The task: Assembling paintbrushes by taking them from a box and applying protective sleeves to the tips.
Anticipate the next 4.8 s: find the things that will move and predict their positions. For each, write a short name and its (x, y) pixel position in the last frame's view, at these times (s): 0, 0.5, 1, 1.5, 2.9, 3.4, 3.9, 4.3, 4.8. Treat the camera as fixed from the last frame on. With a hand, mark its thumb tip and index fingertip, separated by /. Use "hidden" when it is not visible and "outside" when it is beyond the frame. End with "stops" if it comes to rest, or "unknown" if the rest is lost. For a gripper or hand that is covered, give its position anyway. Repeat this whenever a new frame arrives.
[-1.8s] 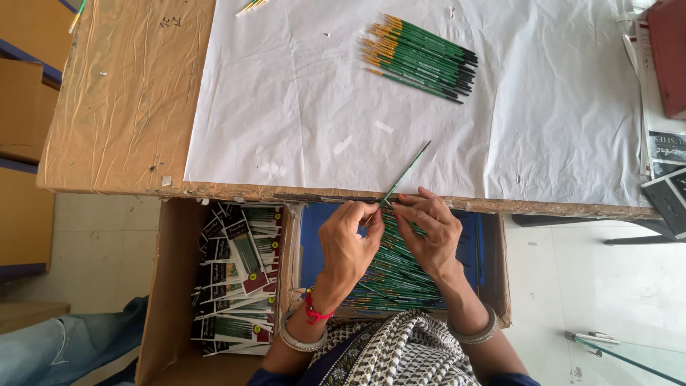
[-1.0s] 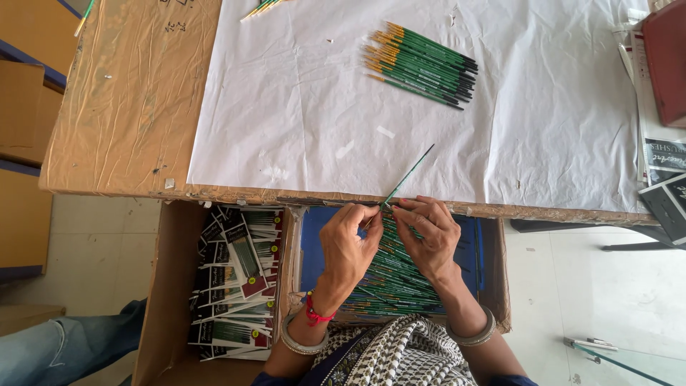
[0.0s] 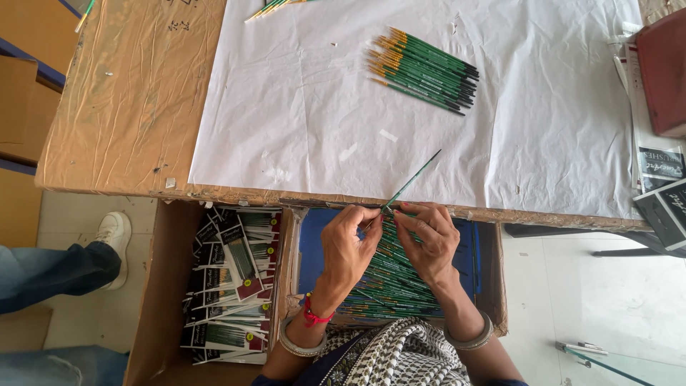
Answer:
small flat metal blade: (391, 211) (392, 213) (391, 214) hidden (546, 161) (446, 227) (432, 231) (410, 225) (419, 214)
thin green paintbrush: (409, 182) (410, 184) (411, 185) (468, 224) (394, 250) stops
left hand: (381, 218)/(375, 212) (381, 218)/(375, 212) (382, 219)/(376, 214) (434, 259)/(419, 260) (386, 226)/(385, 220) (387, 230)/(387, 220) (383, 231)/(382, 220) (386, 237)/(382, 231) (386, 242)/(384, 237)
right hand: (397, 222)/(397, 213) (397, 222)/(398, 215) (398, 223)/(397, 216) (442, 196)/(444, 194) (547, 167)/(553, 160) (450, 233)/(454, 223) (436, 237)/(440, 228) (414, 229)/(413, 221) (422, 220)/(419, 212)

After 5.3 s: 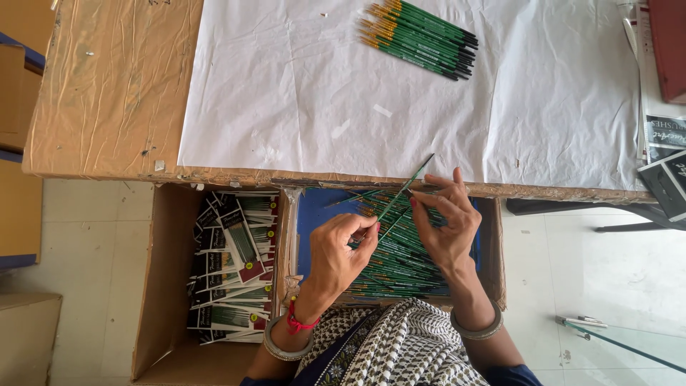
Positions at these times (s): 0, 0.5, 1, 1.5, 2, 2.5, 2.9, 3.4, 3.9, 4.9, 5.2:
small flat metal blade: (411, 194) (407, 201) (396, 211) (400, 204) (466, 164) (534, 122) (535, 124) (535, 120) (477, 175) (402, 192) (437, 163)
thin green paintbrush: (404, 189) (403, 188) (403, 187) (401, 186) (454, 193) (446, 220) (441, 241) (434, 266) stops
thin green paintbrush: hidden hidden hidden hidden hidden hidden hidden (420, 53) (411, 179) (400, 187) (401, 186)
left hand: (377, 226)/(373, 222) (377, 226)/(373, 221) (376, 225)/(372, 222) (375, 224)/(372, 221) (407, 241)/(402, 240) (427, 181)/(428, 183) (384, 39)/(380, 46) (373, 49)/(376, 52) (385, 213)/(383, 202) (384, 227)/(378, 222) (384, 226)/(377, 224)
right hand: (416, 202)/(413, 194) (414, 202)/(412, 194) (406, 212)/(403, 206) (409, 206)/(407, 201) (397, 190)/(397, 187) (538, 130)/(544, 120) (540, 132)/(546, 122) (538, 128)/(544, 120) (483, 178)/(488, 171) (412, 199)/(411, 187) (446, 170)/(449, 160)

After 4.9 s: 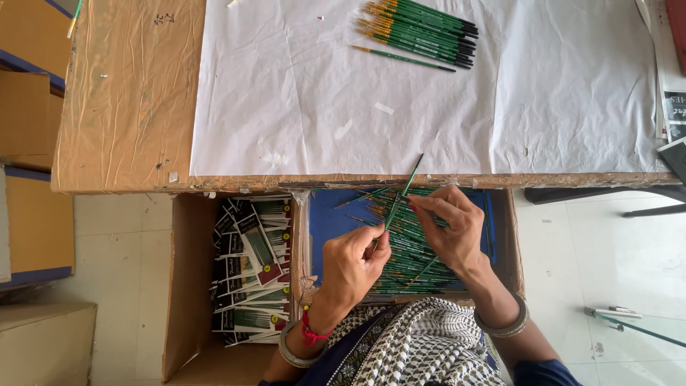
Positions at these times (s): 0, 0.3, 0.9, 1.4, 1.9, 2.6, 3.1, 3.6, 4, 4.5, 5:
small flat metal blade: (405, 199) (438, 169) (502, 117) (504, 122) (508, 121) (506, 121) (500, 129) stops
thin green paintbrush: (404, 59) (404, 59) (404, 59) (421, 70) hidden hidden hidden hidden hidden hidden hidden
thin green paintbrush: hidden hidden hidden hidden hidden (420, 71) (390, 179) (378, 181) stops
left hand: (388, 236)/(381, 231) (388, 235)/(381, 233) (367, 55)/(367, 58) (365, 75)/(364, 79) (377, 32)/(374, 40) (374, 53)/(370, 62) (352, 214)/(349, 211) (347, 220)/(345, 209) (346, 220)/(344, 209) stops
right hand: (415, 206)/(413, 195) (448, 176)/(450, 166) (510, 122)/(510, 118) (509, 128)/(510, 121) (514, 126)/(516, 118) (511, 126)/(514, 118) (503, 132)/(508, 126) (503, 128)/(506, 124) stops

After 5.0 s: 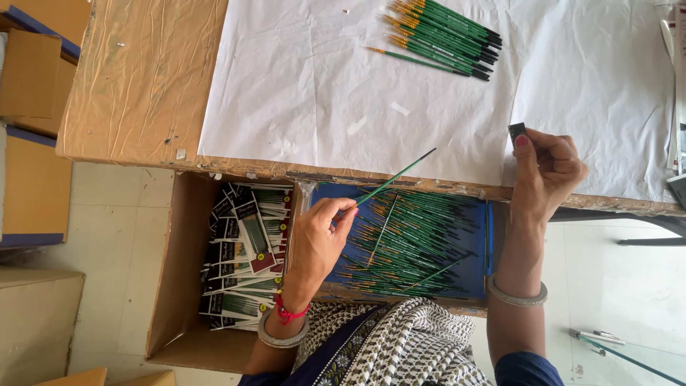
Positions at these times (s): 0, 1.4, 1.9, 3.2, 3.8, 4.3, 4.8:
small flat metal blade: (518, 133) (408, 211) (396, 215) (455, 177) (551, 122) (559, 125) (565, 125)
thin green paintbrush: (392, 180) (416, 192) (419, 189) (412, 195) (442, 251) hidden hidden
thin green paintbrush: (418, 61) (418, 61) (418, 61) (418, 61) (418, 61) (424, 53) (452, 144)
left hand: (356, 210)/(352, 202) (383, 226)/(379, 219) (382, 226)/(379, 220) (381, 227)/(374, 217) (415, 255)/(402, 246) (379, 32)/(378, 41) (396, 159)/(398, 150)
right hand: (519, 136)/(523, 132) (412, 217)/(415, 208) (404, 223)/(405, 213) (447, 190)/(451, 183) (554, 132)/(562, 120) (561, 129)/(566, 122) (567, 130)/(574, 124)

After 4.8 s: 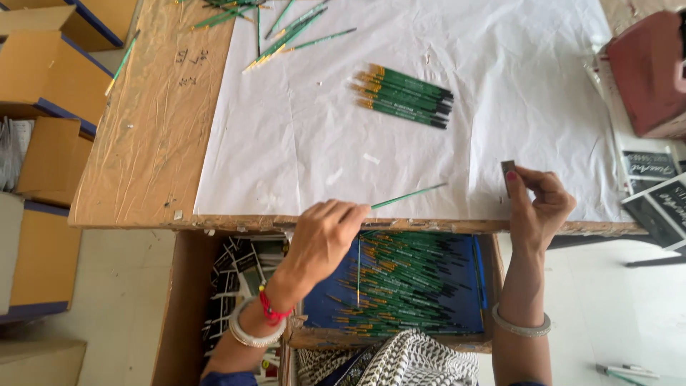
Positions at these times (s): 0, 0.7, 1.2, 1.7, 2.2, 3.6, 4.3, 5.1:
small flat metal blade: (508, 170) (507, 174) (506, 173) (504, 174) (506, 175) (500, 173) (502, 179) (424, 241)
thin green paintbrush: (403, 197) (386, 229) (384, 229) (381, 225) (382, 228) hidden hidden hidden
thin green paintbrush: hidden hidden hidden hidden hidden hidden (417, 120) (380, 241)
left hand: (361, 214)/(362, 206) (354, 257)/(351, 248) (355, 257)/(351, 250) (353, 256)/(350, 248) (351, 256)/(348, 249) (359, 154)/(364, 150) (369, 114)/(371, 117) (363, 279)/(360, 271)
right hand: (511, 174)/(515, 169) (508, 179)/(513, 176) (508, 181)/(511, 175) (505, 180)/(509, 175) (506, 180)/(511, 176) (505, 180)/(510, 172) (506, 185)/(511, 177) (434, 244)/(437, 237)

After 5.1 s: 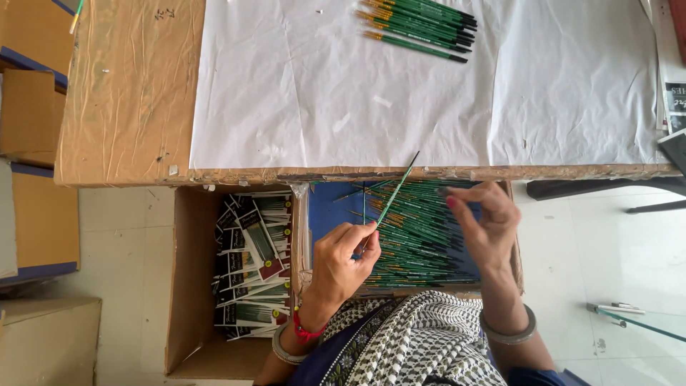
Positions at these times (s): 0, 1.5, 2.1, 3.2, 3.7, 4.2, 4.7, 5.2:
small flat metal blade: (444, 193) (384, 214) (389, 208) (431, 176) (475, 86) (487, 99) (479, 103) (477, 109)
thin green paintbrush: (396, 193) (392, 197) (391, 198) (386, 198) (410, 211) (410, 190) (410, 199) (409, 209)
left hand: (377, 234)/(375, 226) (374, 241)/(369, 234) (372, 241)/(368, 234) (368, 240)/(364, 228) (381, 244)/(383, 235) (375, 225)/(380, 221) (384, 215)/(386, 198) (379, 40)/(375, 45)
right hand: (455, 196)/(458, 188) (395, 217)/(393, 209) (400, 214)/(398, 203) (440, 181)/(443, 173) (481, 93)/(486, 85) (490, 102)/(493, 99) (485, 106)/(486, 104) (481, 116)/(481, 107)

